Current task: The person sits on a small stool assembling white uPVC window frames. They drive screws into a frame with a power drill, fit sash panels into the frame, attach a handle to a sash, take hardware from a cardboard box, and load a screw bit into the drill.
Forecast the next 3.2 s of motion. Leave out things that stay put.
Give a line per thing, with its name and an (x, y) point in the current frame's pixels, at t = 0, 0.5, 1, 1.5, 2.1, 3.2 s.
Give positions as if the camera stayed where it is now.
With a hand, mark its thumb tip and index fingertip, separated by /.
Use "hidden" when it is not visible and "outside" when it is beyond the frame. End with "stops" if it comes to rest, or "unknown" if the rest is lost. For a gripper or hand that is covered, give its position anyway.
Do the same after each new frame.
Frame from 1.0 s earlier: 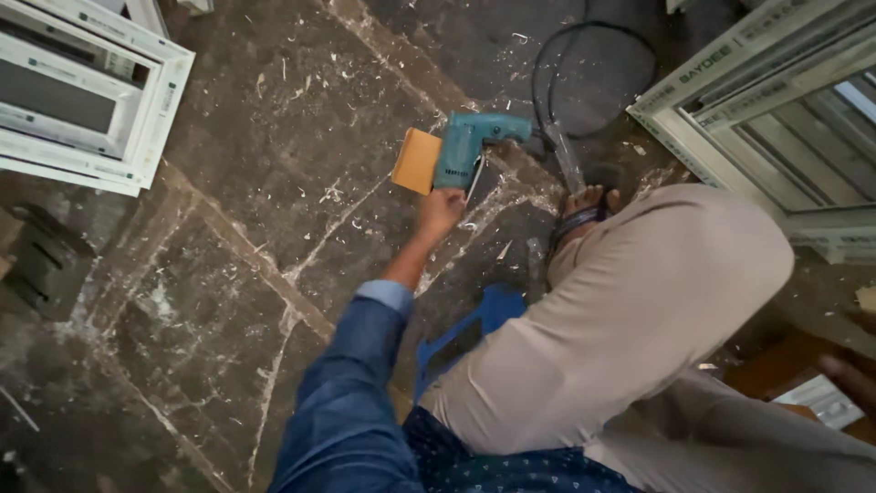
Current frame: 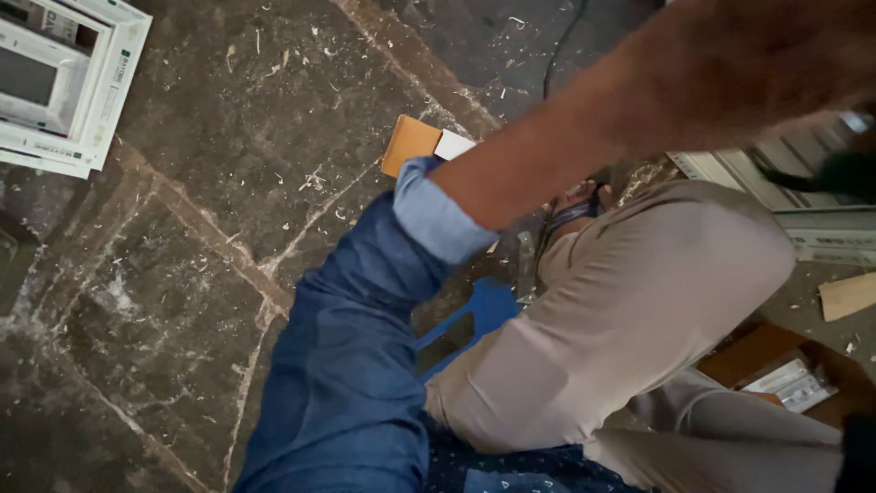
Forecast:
teal corded power drill: (851, 171) (825, 253) (810, 283) (804, 303) (809, 296) outside
small metal screw: hidden hidden hidden hidden (435, 157) outside
left hand: (819, 92)/outside (448, 183)/(442, 185) (452, 179)/(449, 158) (444, 171)/(447, 167) (432, 145)/(443, 145) outside
right hand: (810, 110)/(790, 109) (828, 373)/(822, 362) (790, 378)/(793, 368) (772, 395)/(786, 376) (767, 370)/(800, 354) (824, 363)/outside

